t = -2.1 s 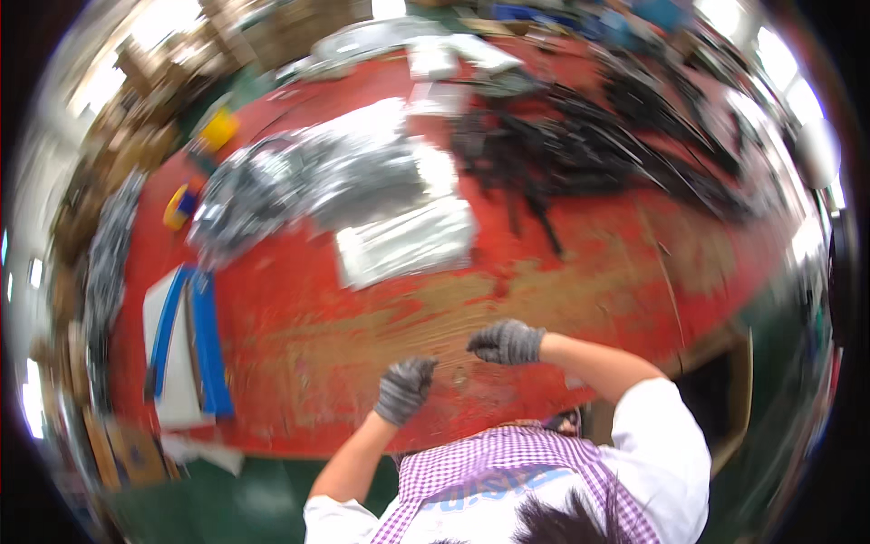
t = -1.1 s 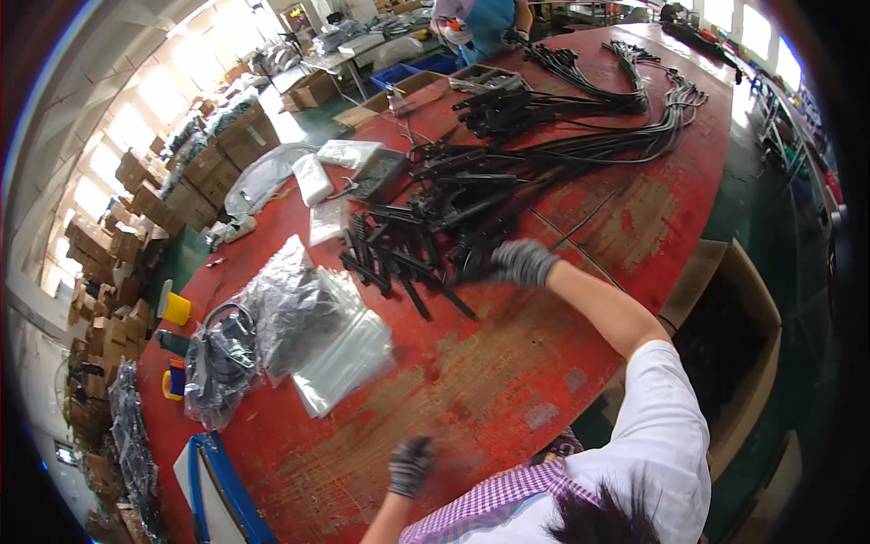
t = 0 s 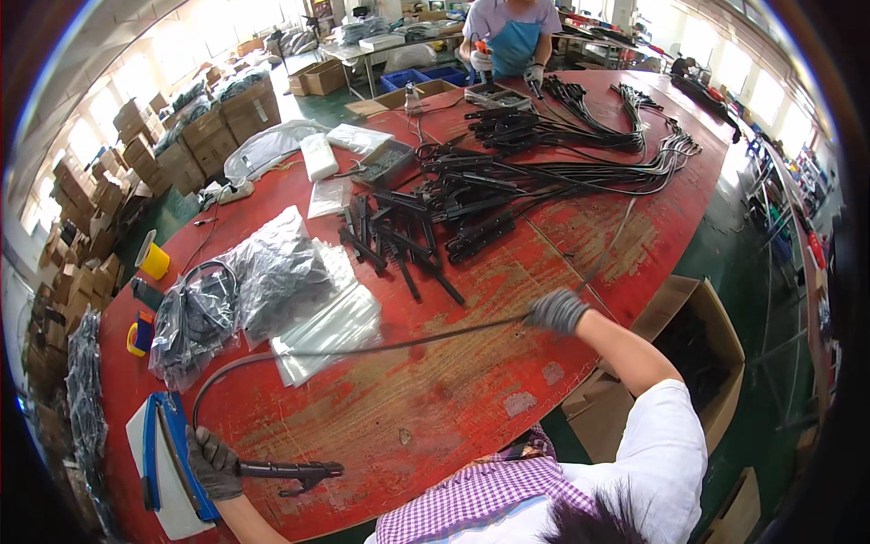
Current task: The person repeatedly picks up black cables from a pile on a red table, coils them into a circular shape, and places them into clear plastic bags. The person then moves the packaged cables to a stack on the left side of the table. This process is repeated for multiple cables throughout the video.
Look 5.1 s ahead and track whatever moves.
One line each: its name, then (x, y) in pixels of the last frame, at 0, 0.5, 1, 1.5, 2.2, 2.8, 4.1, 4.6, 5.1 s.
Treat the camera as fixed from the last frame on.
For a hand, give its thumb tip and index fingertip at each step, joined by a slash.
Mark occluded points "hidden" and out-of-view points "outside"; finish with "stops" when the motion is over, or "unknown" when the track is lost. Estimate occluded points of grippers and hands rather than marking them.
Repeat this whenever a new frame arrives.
black cable with clamp: (367, 348) (336, 428) (310, 405) (383, 397) (395, 416) (402, 424) (406, 431) stops
left hand: (192, 428)/(202, 434) (226, 411)/(236, 429) (291, 357)/(306, 359) (436, 434)/(424, 431) (359, 434)/(317, 423) (397, 427)/(363, 413) (395, 444)/(356, 425) (336, 420)/(329, 413) (332, 402)/(330, 396)
right hand: (528, 323)/(538, 317) (458, 317)/(465, 310) (344, 400)/(340, 374) (412, 314)/(391, 343) (427, 382)/(422, 357) (440, 312)/(447, 286) (328, 340)/(329, 334) (333, 346)/(333, 336) (311, 327)/(318, 321)

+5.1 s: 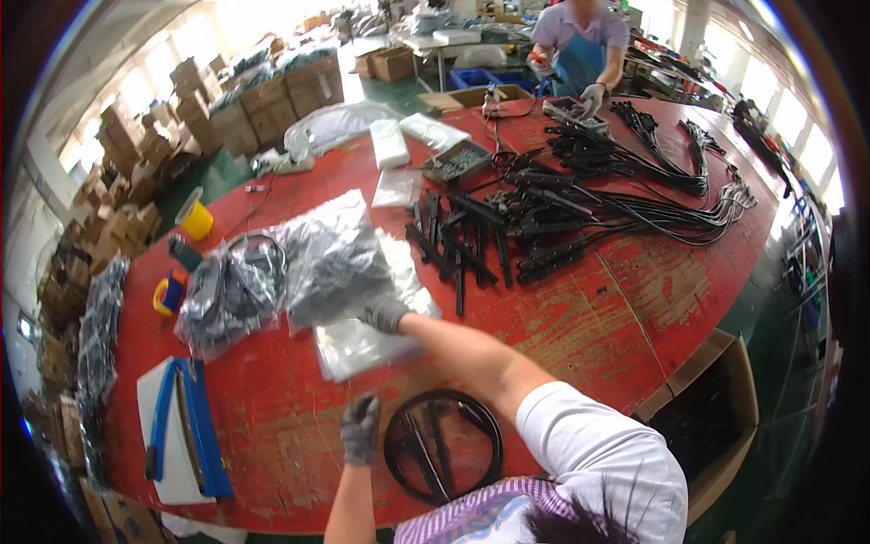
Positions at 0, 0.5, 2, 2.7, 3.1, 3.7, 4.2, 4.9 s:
black cable with clamp: (443, 449) (443, 449) (443, 449) (414, 456) (249, 272) stops
black cable with clamp: hidden hidden hidden hidden hidden hidden (625, 250) (572, 360)
black wire brush hammer: (439, 442) (439, 442) (439, 442) (446, 469) hidden hidden hidden hidden
clear plastic bag: (370, 337) (385, 339) (452, 425) (404, 429) (247, 272) stops
left hand: (374, 403)/(373, 397) (377, 355)/(378, 355) (399, 480)/(401, 464) (280, 449)/(284, 446) (204, 346)/(202, 343) (450, 438)/(452, 430) (435, 424)/(436, 418) (479, 423)/(477, 435)
right hand: (364, 320)/(372, 315) (382, 327)/(396, 322) (506, 478)/(485, 468) (440, 372)/(416, 375) (322, 310)/(321, 304) (552, 296)/(551, 286) (563, 278)/(558, 271) (417, 493)/(419, 482)

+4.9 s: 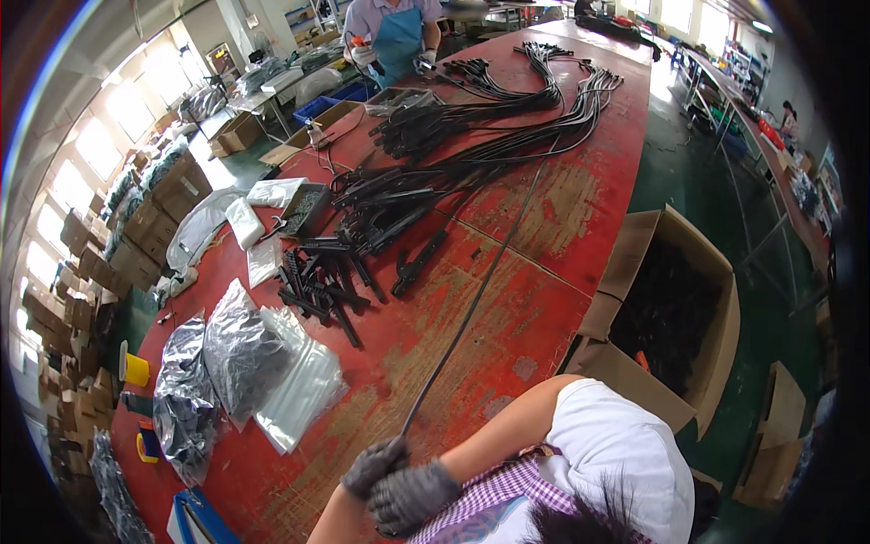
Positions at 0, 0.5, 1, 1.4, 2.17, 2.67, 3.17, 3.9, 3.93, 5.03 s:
black cable with clamp: (455, 340) (328, 422) (292, 500) (318, 484) (383, 457) (385, 460) (394, 467) (393, 469) (397, 470) (391, 475)
black wire brush hammer: (347, 326) (347, 326) (347, 326) (347, 326) (347, 326) (347, 326) (347, 326) (389, 454) (399, 460) (384, 469)
left hand: (397, 440)/(403, 451) (242, 526)/(254, 532) (216, 543)/outside (303, 481)/(315, 485) (457, 489)/(439, 488) (361, 471)/(320, 473) (395, 482)/(357, 475) (397, 481)/(361, 475) (396, 482)/(360, 475) (318, 442)/(321, 438)
right hand: (386, 522)/(383, 512) (460, 394)/(471, 378) (402, 363)/(407, 351) (365, 498)/(366, 483) (396, 420)/(404, 404) (408, 418)/(389, 399) (401, 425)/(386, 401) (421, 472)/(394, 438) (430, 479)/(405, 445) (291, 400)/(298, 390)

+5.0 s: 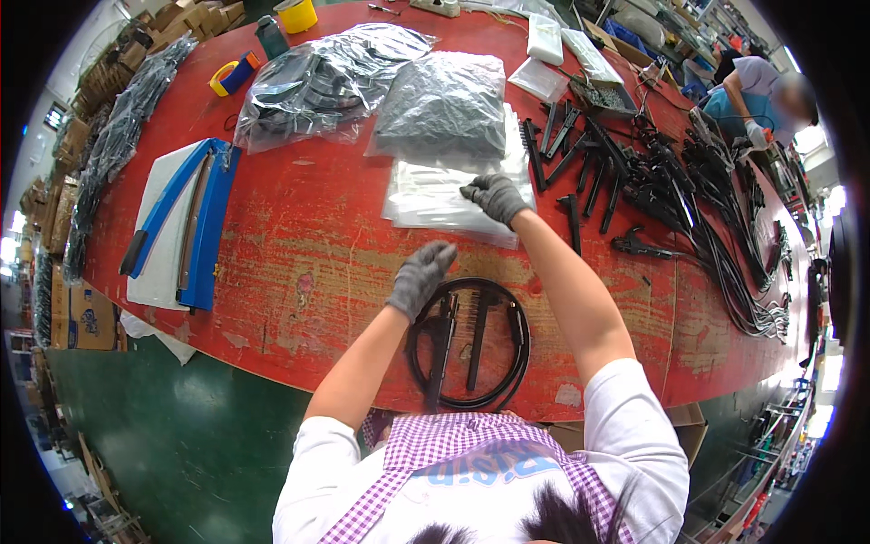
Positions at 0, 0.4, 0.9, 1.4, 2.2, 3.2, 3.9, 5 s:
black cable with clamp: (466, 344) (466, 344) (466, 344) (466, 344) (388, 363) (288, 202) stops
black cable with clamp: (700, 265) (700, 265) (700, 265) (700, 265) (700, 265) (700, 265) (651, 355) (529, 370)
black wire brush hammer: (477, 340) (477, 340) (477, 340) (477, 340) (384, 415) hidden hidden hidden
clear plastic bag: (449, 201) (450, 223) (449, 228) (483, 287) (391, 335) (286, 209) stops
left hand: (444, 252)/(445, 250) (419, 248)/(412, 246) (415, 235)/(418, 229) (415, 306)/(437, 284) (264, 279)/(268, 270) (453, 340)/(465, 337) (564, 337)/(569, 329) (381, 297)/(390, 318)
right hand: (460, 194)/(468, 193) (482, 208)/(491, 209) (475, 262)/(472, 248) (520, 358)/(517, 329) (486, 270)/(460, 249) (622, 266)/(625, 252) (464, 395)/(466, 385) (547, 320)/(560, 313)

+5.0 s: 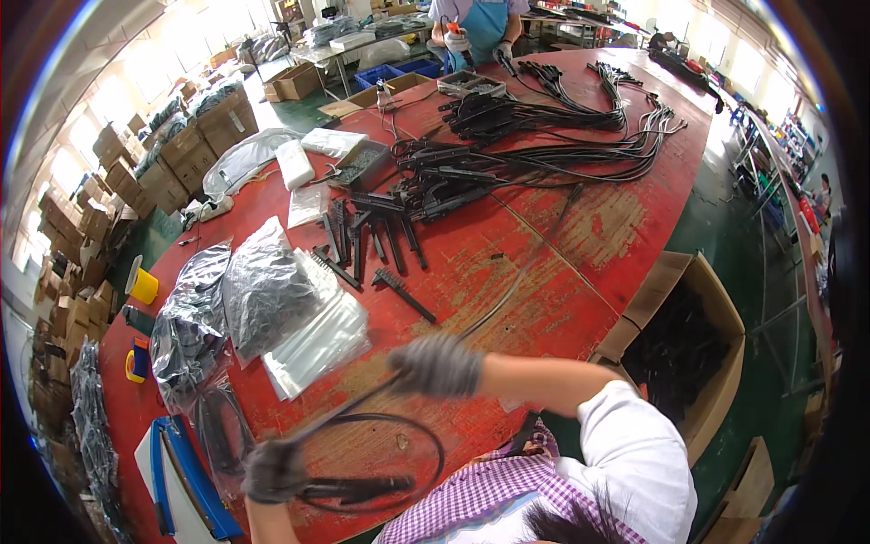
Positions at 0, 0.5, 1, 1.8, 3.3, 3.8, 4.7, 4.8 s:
black cable with clamp: (367, 442) (337, 426) (389, 391) (387, 431) (390, 440) stops
clear plastic bag: hidden hidden hidden hidden hidden (328, 345) (329, 368) (331, 370)
left hand: (270, 458)/(288, 465) (308, 425)/(316, 426) (397, 425)/(398, 419) (356, 448)/(315, 440) (394, 440)/(365, 429) (394, 440)/(367, 431) (321, 399)/(315, 398) (314, 404)/(299, 401)
right hand: (400, 386)/(411, 369) (393, 441)/(398, 425) (403, 354)/(380, 372) (412, 408)/(393, 392) (412, 422)/(411, 407) (327, 345)/(330, 334) (318, 348)/(333, 341) (317, 352)/(332, 344)

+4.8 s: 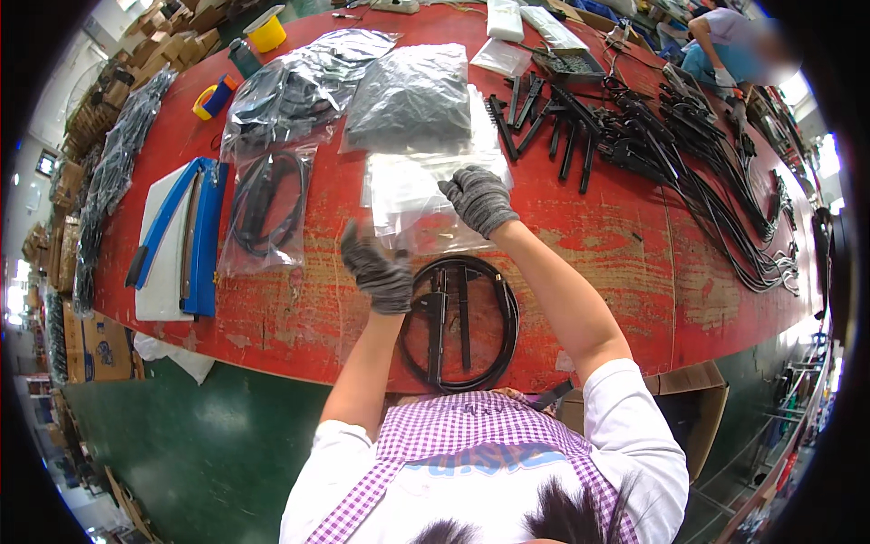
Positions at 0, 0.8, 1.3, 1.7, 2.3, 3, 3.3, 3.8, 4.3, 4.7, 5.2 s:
black cable with clamp: (458, 325) (458, 325) (458, 325) (458, 325) (458, 325) (402, 338) (255, 205) (272, 188) stops
black cable with clamp: hidden hidden hidden hidden hidden hidden hidden (697, 199) (695, 200) (670, 291) (604, 262)
black wire brush hammer: (464, 317) (464, 317) (464, 317) (464, 317) (464, 317) (377, 372) hidden hidden hidden hidden hidden
clear plastic bag: (428, 211) (432, 222) (434, 212) (438, 206) (491, 256) (405, 322) (255, 202) (273, 194) stops
left hand: (400, 232)/(388, 221) (406, 251)/(408, 236) (402, 233)/(407, 218) (404, 234)/(409, 223) (400, 296)/(411, 276) (268, 304)/(276, 283) (163, 236)/(163, 227) (341, 288)/(343, 285) (421, 326)/(421, 314) (564, 289)/(561, 285) (323, 255)/(328, 263)
right hand: (439, 185)/(456, 188) (457, 237)/(460, 226) (457, 210)/(463, 203) (476, 229)/(477, 217) (522, 334)/(503, 312) (519, 264)/(490, 251) (328, 210)/(318, 197) (540, 198)/(539, 191) (617, 175)/(619, 167) (507, 333)/(505, 324) (560, 265)/(569, 260)

